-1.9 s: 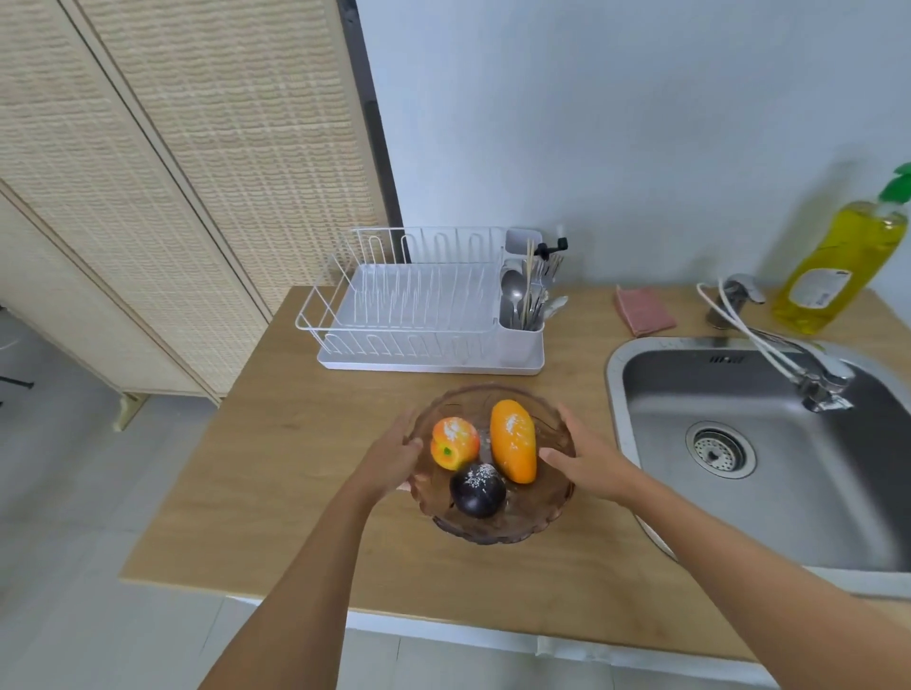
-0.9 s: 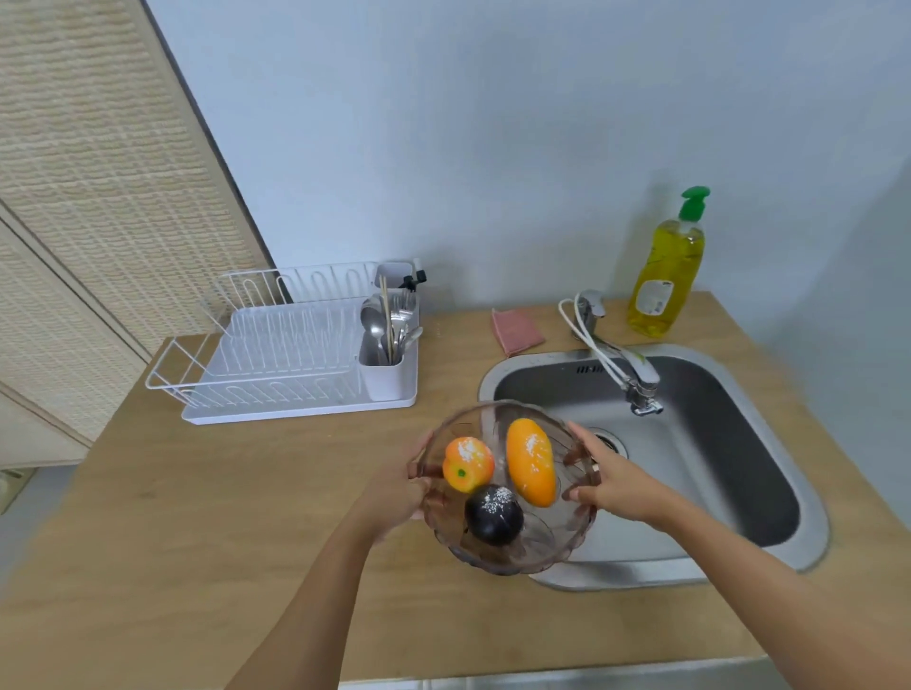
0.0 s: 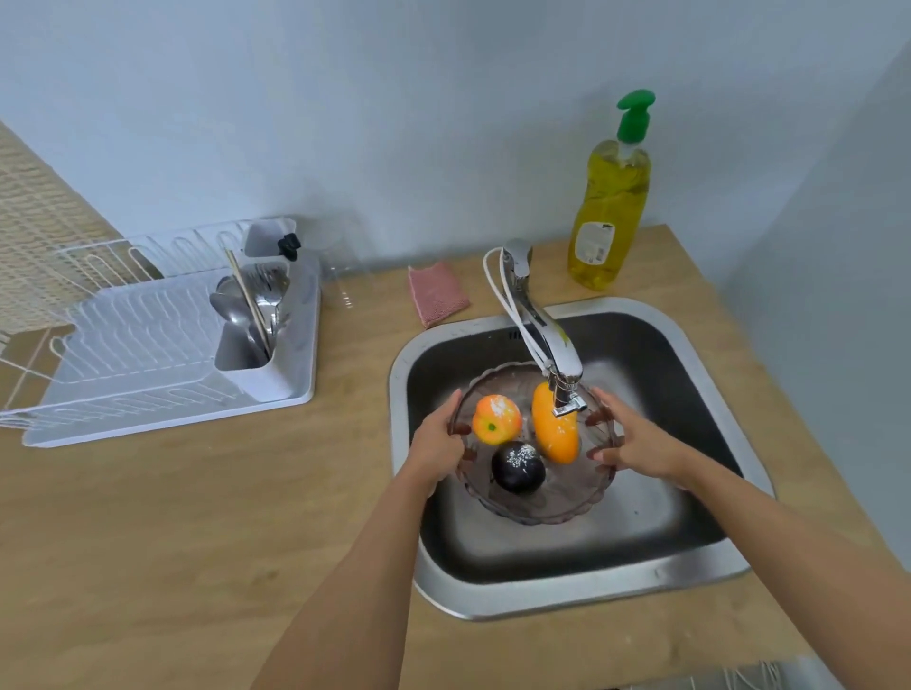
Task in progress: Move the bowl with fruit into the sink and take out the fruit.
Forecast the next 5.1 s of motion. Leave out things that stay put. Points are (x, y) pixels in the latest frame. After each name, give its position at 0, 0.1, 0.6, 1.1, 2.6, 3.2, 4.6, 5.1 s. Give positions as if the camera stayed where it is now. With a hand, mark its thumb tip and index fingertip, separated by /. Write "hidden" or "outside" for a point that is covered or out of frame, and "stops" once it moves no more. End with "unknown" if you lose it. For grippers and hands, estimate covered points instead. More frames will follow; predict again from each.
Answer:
orange-yellow mango: (555, 421) (551, 418) (540, 418) (536, 418) (605, 383) stops
red-yellow apple: (495, 418) (494, 417) (488, 420) (486, 420) (487, 421) (486, 419) (623, 435) (637, 441)
dark purple fruit: (518, 467) (516, 462) (510, 464) (507, 462) (507, 461) (509, 460) (654, 503) (653, 510)
left hand: (464, 444)/(454, 394) (469, 442)/(454, 392) (455, 451)/(448, 404) (450, 452)/(446, 402) (452, 447)/(447, 399) (478, 447)/(466, 395) (621, 467)/(611, 414) (633, 463)/(629, 415)
right hand: (595, 460)/(587, 390) (591, 453)/(582, 388) (578, 446)/(569, 384) (573, 447)/(567, 384) (599, 402)/(610, 359) (521, 465)/(525, 412) (672, 528)/(656, 477) (683, 531)/(648, 478)

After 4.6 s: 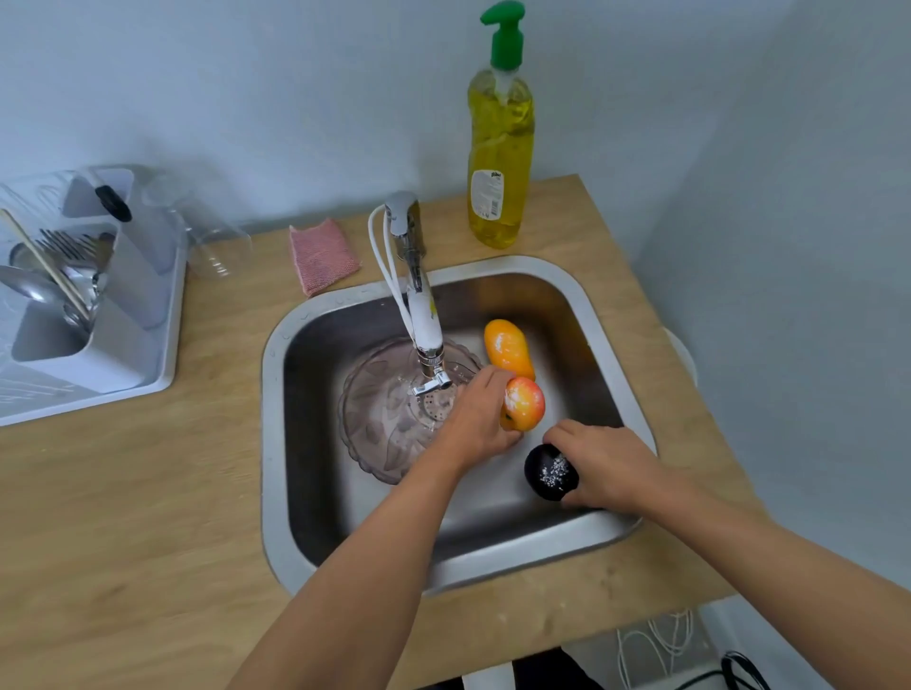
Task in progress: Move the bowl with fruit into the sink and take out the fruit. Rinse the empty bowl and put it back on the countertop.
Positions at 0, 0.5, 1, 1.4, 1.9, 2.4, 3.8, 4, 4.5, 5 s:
tinted glass bowl: (413, 410) (413, 410) (413, 410) (413, 410) (413, 410) (418, 411) (413, 393) (413, 391) (412, 389) (404, 384)
red-yellow apple: (522, 403) (540, 407) (536, 407) (533, 407) (532, 409) stops
left hand: (517, 437)/(510, 382) (534, 431)/(532, 382) (534, 430)/(531, 379) (529, 431)/(530, 377) (524, 435)/(522, 368) (346, 407)/(315, 377) (328, 417)/(315, 366) (328, 416)/(315, 363) (327, 417)/(315, 361) (315, 413)/(304, 359)
right hand: (561, 498)/(550, 446) (576, 498)/(547, 446) (564, 504)/(545, 446) (554, 503)/(549, 447) (554, 505)/(547, 441) (508, 320)/(506, 272) (360, 230)/(375, 193) (359, 225)/(373, 192) (357, 225)/(375, 196) (457, 283)/(465, 293)

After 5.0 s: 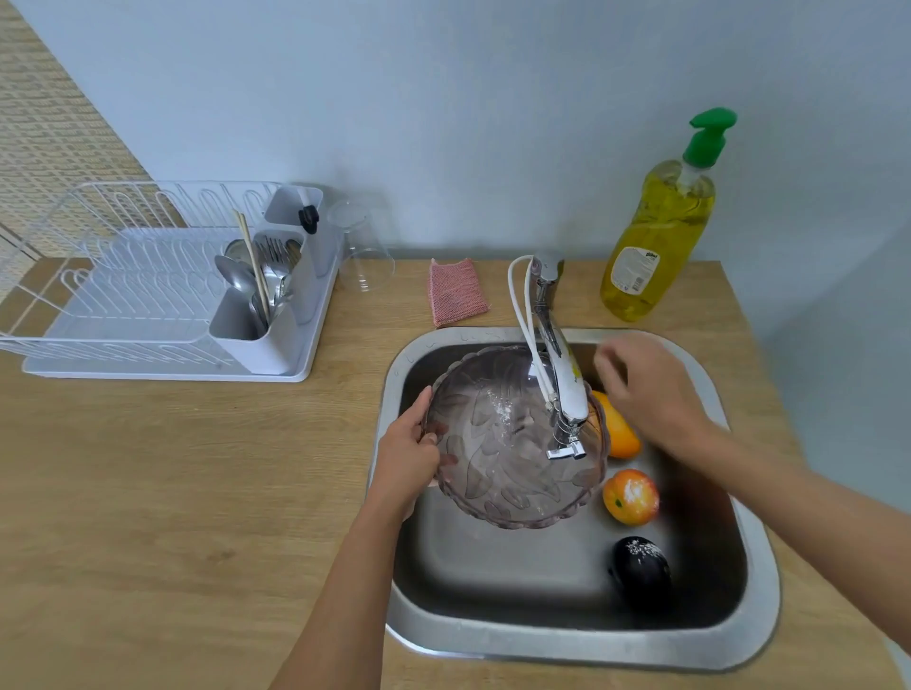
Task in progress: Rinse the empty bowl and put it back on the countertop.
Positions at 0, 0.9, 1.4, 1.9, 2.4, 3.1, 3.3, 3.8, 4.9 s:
tinted glass bowl: (517, 437) (535, 449) (558, 456) (534, 469) (515, 458) (564, 471) (551, 451) (518, 440) (473, 404)
left hand: (426, 441)/(427, 388) (444, 452)/(446, 396) (460, 455)/(465, 398) (445, 436)/(466, 383) (446, 419)/(469, 366) (466, 454)/(477, 406) (457, 445)/(466, 398) (431, 423)/(446, 373) (412, 390)/(437, 318)
right hand: (597, 356)/(599, 366) (520, 499)/(520, 425) (503, 511)/(486, 447) (479, 500)/(471, 430) (470, 475)/(480, 409) (494, 508)/(471, 446) (521, 465)/(525, 390) (514, 501)/(515, 420) (563, 468)/(571, 436)

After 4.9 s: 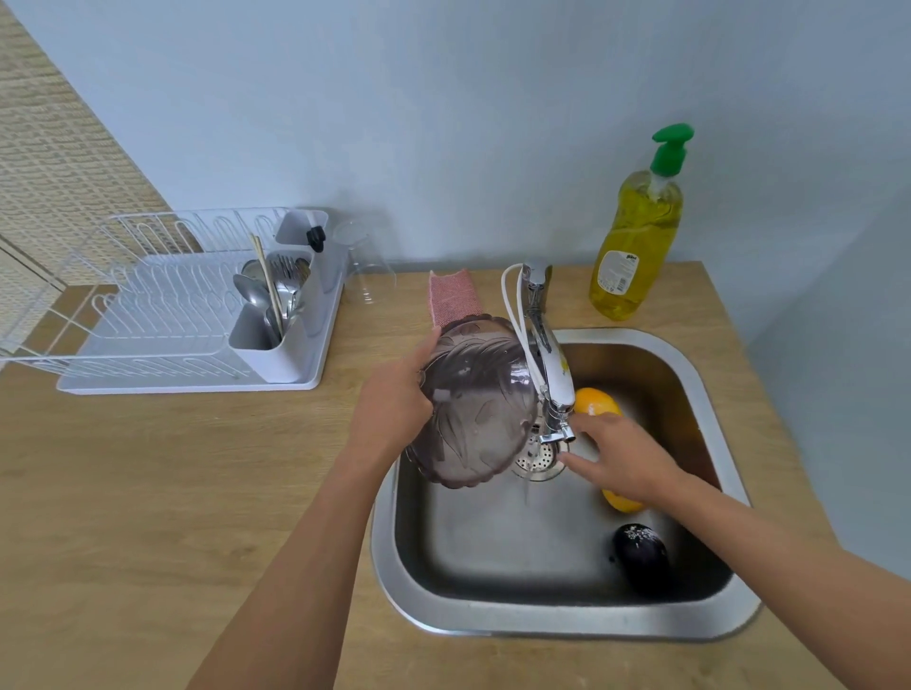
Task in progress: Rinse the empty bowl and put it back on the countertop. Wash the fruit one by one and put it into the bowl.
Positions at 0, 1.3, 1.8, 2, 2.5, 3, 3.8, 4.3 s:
tinted glass bowl: (473, 400) (443, 361) (430, 344) (418, 343) (355, 412) (275, 482) (237, 494) (227, 500)
orange-yellow mango: (596, 408) (582, 422) (542, 444) (536, 449) (524, 459) (505, 462) (505, 456) (518, 452)
left hand: (415, 387)/(436, 321) (399, 351)/(405, 283) (382, 340)/(392, 270) (361, 338)/(363, 271) (262, 439)/(252, 370) (166, 535)/(173, 469) (133, 545)/(143, 479) (212, 438)/(201, 407)
right hand: (559, 457)/(566, 428) (575, 451)/(581, 415) (542, 469)/(543, 436) (538, 471)/(544, 437) (529, 481)/(537, 454) (519, 484)/(522, 439) (523, 480)/(521, 431) (535, 475)/(532, 432)

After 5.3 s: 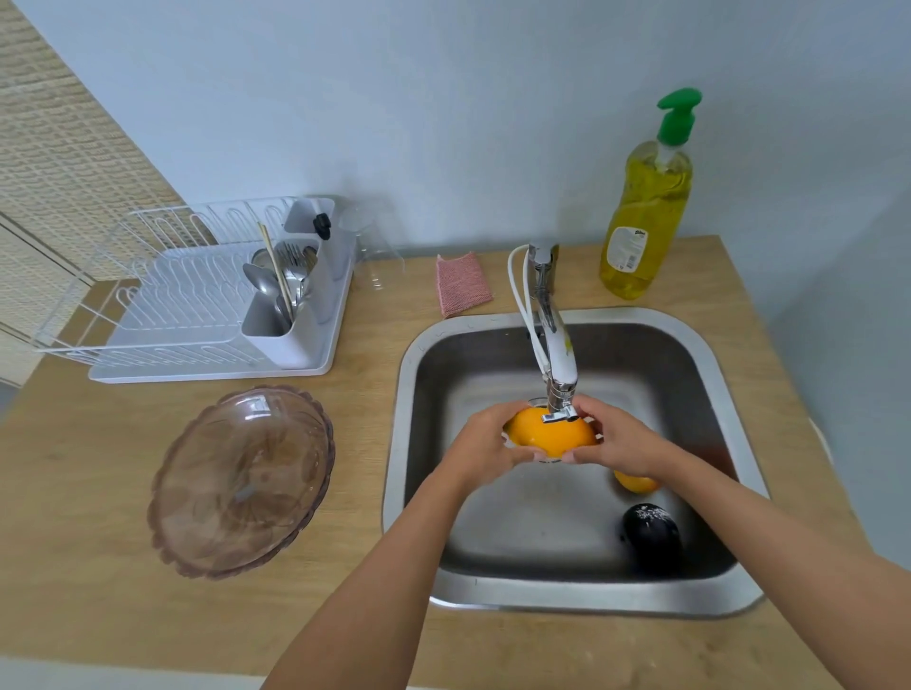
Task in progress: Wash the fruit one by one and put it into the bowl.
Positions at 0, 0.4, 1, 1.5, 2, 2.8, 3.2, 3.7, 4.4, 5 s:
orange-yellow mango: (549, 431) (552, 424) (551, 423) (551, 421) (550, 423) (546, 421) (529, 418) (469, 403) (249, 429) (248, 436)
red-yellow apple: (638, 474) (638, 474) (638, 474) (638, 474) (638, 474) (638, 474) (638, 474) (635, 470) (540, 437) (543, 436)
left hand: (544, 454)/(531, 403) (547, 444)/(538, 396) (551, 440)/(537, 397) (546, 444)/(534, 394) (543, 441)/(533, 397) (543, 443)/(524, 394) (531, 447)/(511, 387) (473, 432)/(444, 375) (263, 470)/(238, 415) (325, 421)/(279, 370)
right hand: (557, 462)/(551, 411) (554, 443)/(552, 403) (552, 447)/(551, 399) (555, 442)/(553, 398) (553, 447)/(553, 400) (551, 440)/(548, 400) (577, 422)/(580, 389) (658, 485)/(625, 450) (550, 462)/(540, 414) (546, 461)/(541, 410)

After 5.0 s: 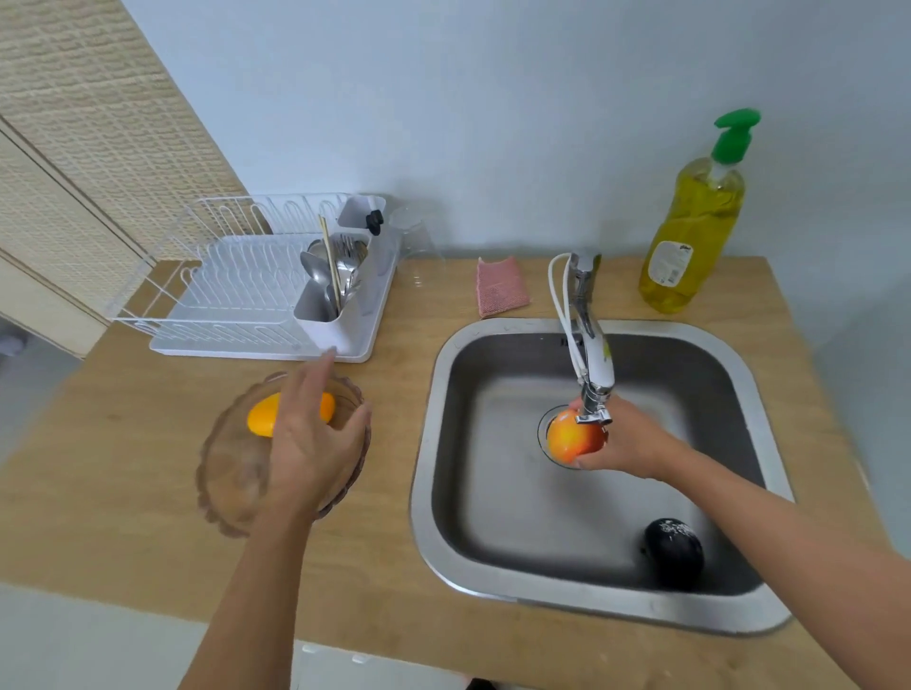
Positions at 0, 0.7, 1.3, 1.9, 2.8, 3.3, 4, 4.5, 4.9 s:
red-yellow apple: (575, 437) (581, 432) (588, 431) (594, 435) (593, 431) (588, 427) (589, 433) (569, 435) (527, 422)
dark purple fruit: (673, 549) (673, 549) (673, 549) (673, 549) (673, 549) (673, 549) (673, 549) (674, 549) (622, 488)
left hand: (368, 403)/(330, 351) (584, 470)/(574, 409) (592, 465)/(576, 407) (599, 467)/(587, 411) (592, 468)/(586, 403) (597, 453)/(579, 405) (589, 468)/(579, 405) (570, 468)/(557, 407) (531, 456)/(514, 393)
right hand: (574, 463)/(572, 414) (588, 464)/(585, 411) (592, 440)/(588, 415) (597, 429)/(590, 403) (595, 428)/(591, 402) (594, 448)/(586, 403) (605, 419)/(602, 418) (700, 578)/(660, 513) (624, 521)/(608, 468)

